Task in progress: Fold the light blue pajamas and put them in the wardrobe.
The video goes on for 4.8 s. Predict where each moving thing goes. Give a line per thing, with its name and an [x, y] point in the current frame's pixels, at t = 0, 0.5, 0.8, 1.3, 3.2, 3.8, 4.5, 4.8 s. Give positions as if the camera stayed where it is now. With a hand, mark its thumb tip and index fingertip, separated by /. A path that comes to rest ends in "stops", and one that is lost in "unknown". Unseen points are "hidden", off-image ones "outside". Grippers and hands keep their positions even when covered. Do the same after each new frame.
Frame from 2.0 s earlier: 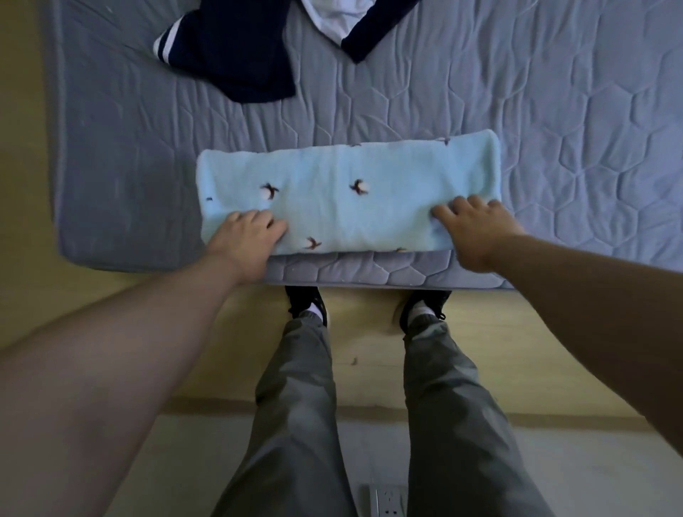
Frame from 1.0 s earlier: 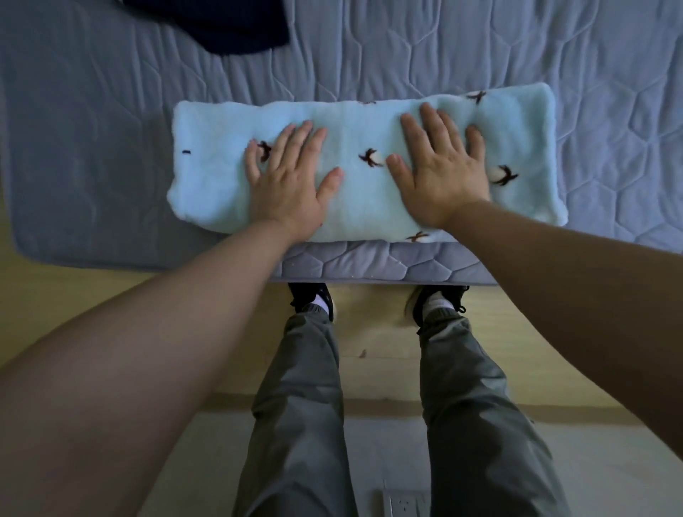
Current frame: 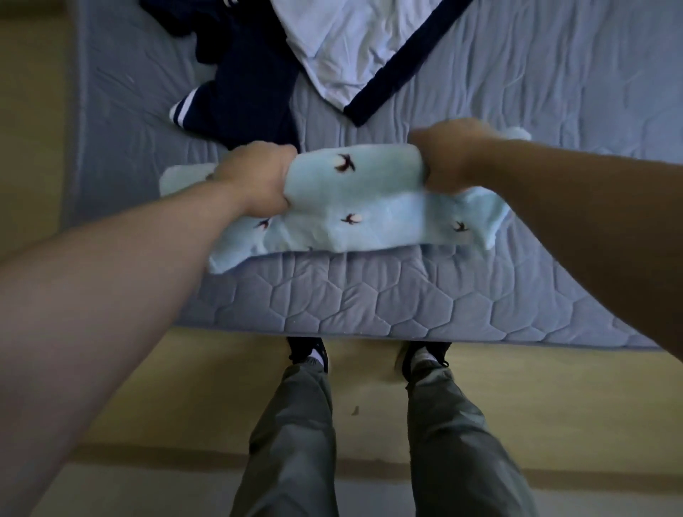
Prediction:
light blue pajama top: [352, 197] [355, 222] [358, 218] [359, 213] [334, 240] [243, 250] [287, 240] [300, 243]
left hand: [287, 202]/[287, 177] [320, 264]/[308, 235] [350, 211]/[331, 192] [353, 197]/[333, 169] unknown
right hand: [427, 177]/[418, 154] [410, 272]/[409, 237] [456, 193]/[481, 190] [453, 181]/[454, 213] [354, 251]/[365, 202] [233, 250]/[226, 213] [327, 206]/[333, 220] [349, 207]/[356, 221]

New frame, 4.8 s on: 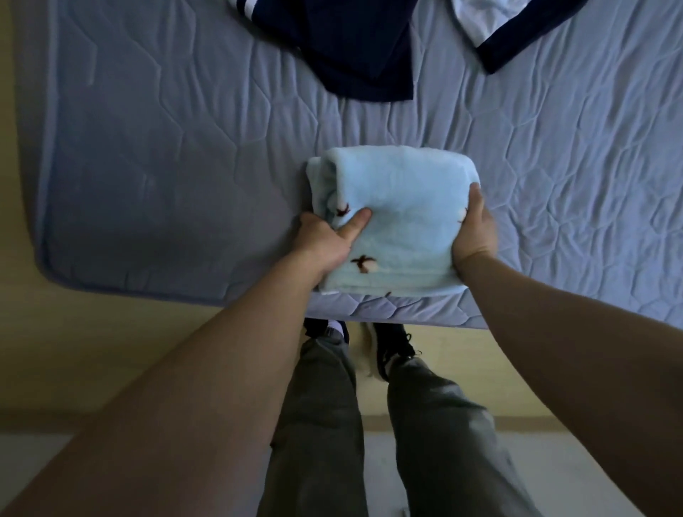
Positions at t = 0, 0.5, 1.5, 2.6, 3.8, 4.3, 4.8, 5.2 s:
light blue pajama top: [395, 221] [419, 224] hidden hidden hidden hidden hidden hidden
left hand: [367, 207]/[324, 218] [388, 211]/[360, 225] unknown
right hand: [476, 186]/[457, 199] [541, 181]/[495, 212] unknown

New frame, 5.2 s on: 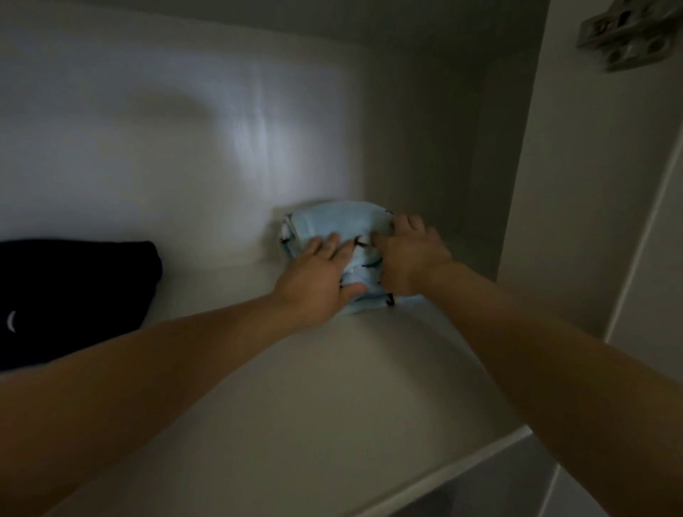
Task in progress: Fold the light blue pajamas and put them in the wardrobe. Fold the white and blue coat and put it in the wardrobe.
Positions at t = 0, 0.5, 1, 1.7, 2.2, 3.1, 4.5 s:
light blue pajama top: [352, 247] [343, 232] [343, 237] [357, 257] [357, 257] hidden hidden
left hand: [363, 282]/[349, 234] [356, 273]/[342, 234] [332, 250]/[329, 227] [328, 232]/[333, 236] outside unknown
right hand: [371, 269]/[373, 236] [366, 262]/[368, 242] [361, 236]/[360, 211] [392, 207]/[378, 203] outside unknown

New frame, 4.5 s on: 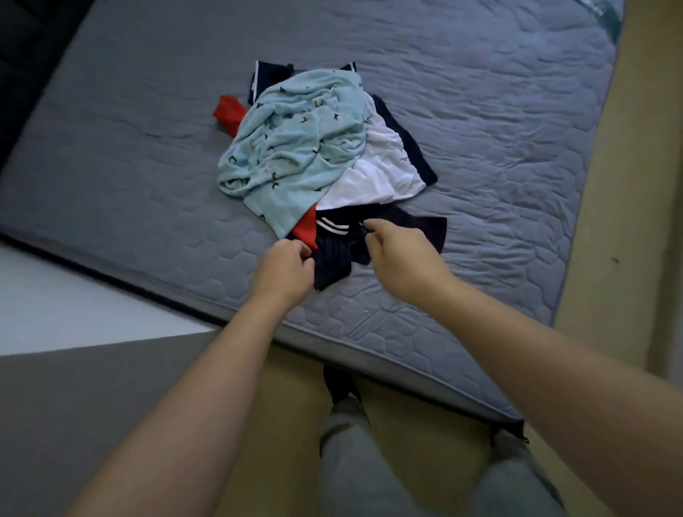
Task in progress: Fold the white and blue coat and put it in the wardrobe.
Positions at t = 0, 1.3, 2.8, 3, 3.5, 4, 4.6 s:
light blue pajama pants: [297, 141] [369, 126] [556, 329] [526, 310] [488, 367] [526, 333] [485, 217]
left hand: [309, 256]/[308, 250] [481, 199]/[473, 199] outside unknown
right hand: [373, 232]/[367, 217] [509, 184]/[498, 212] outside outside outside/[671, 267] unknown

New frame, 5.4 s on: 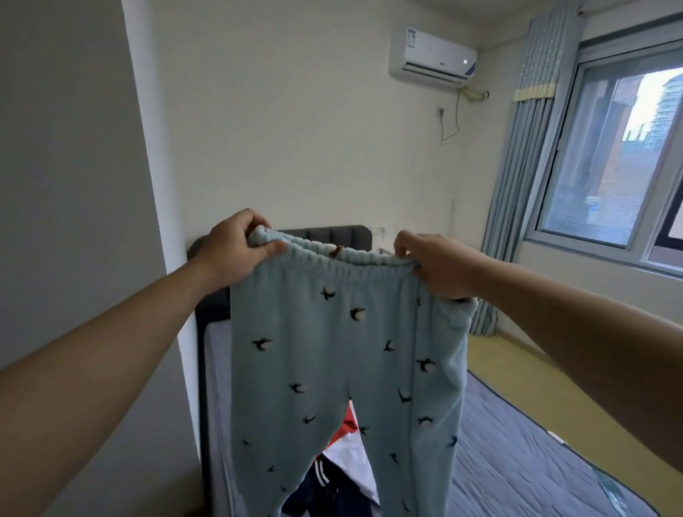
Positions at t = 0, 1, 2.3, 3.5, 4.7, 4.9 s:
light blue pajama pants: [347, 378] [360, 388] [359, 409] [405, 447] [411, 401] [444, 412]
left hand: [284, 243]/[268, 234] [318, 235]/[318, 225] [367, 269]/[365, 249] [364, 354]/[361, 350] [386, 247]/[377, 234] [409, 264]/[408, 258]
right hand: [417, 263]/[401, 251] [436, 272]/[427, 280] [396, 341]/[383, 334] [441, 339]/[450, 349] [464, 280]/[464, 263] [497, 293]/[489, 272]

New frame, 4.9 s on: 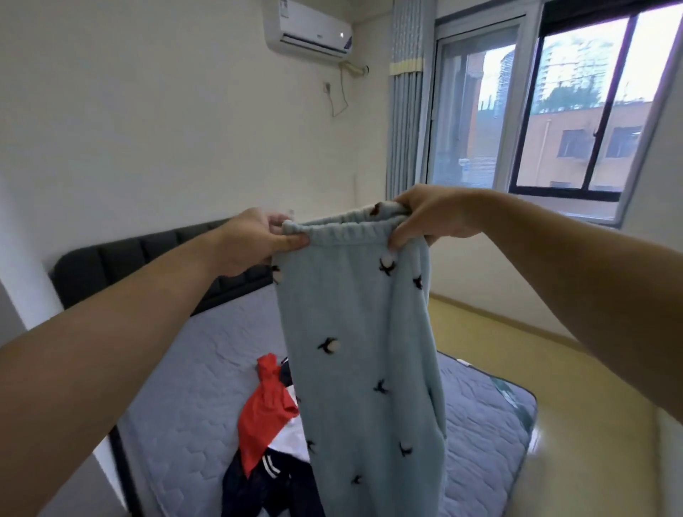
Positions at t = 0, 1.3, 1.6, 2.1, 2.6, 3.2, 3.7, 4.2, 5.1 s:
light blue pajama pants: [365, 373] [488, 239] [467, 254] [426, 422] [398, 502] outside outside [411, 494] [417, 493]
left hand: [309, 240]/[308, 234] [455, 197]/[458, 185] [435, 247]/[432, 235] [371, 474]/[380, 465] outside outside outside [400, 447]/[404, 450] [413, 445]/[417, 437]
right hand: [393, 253]/[384, 235] [516, 195]/[505, 179] [487, 239]/[475, 213] [424, 490]/[418, 467] outside outside outside [433, 478]/[429, 475] [439, 455]/[436, 452]

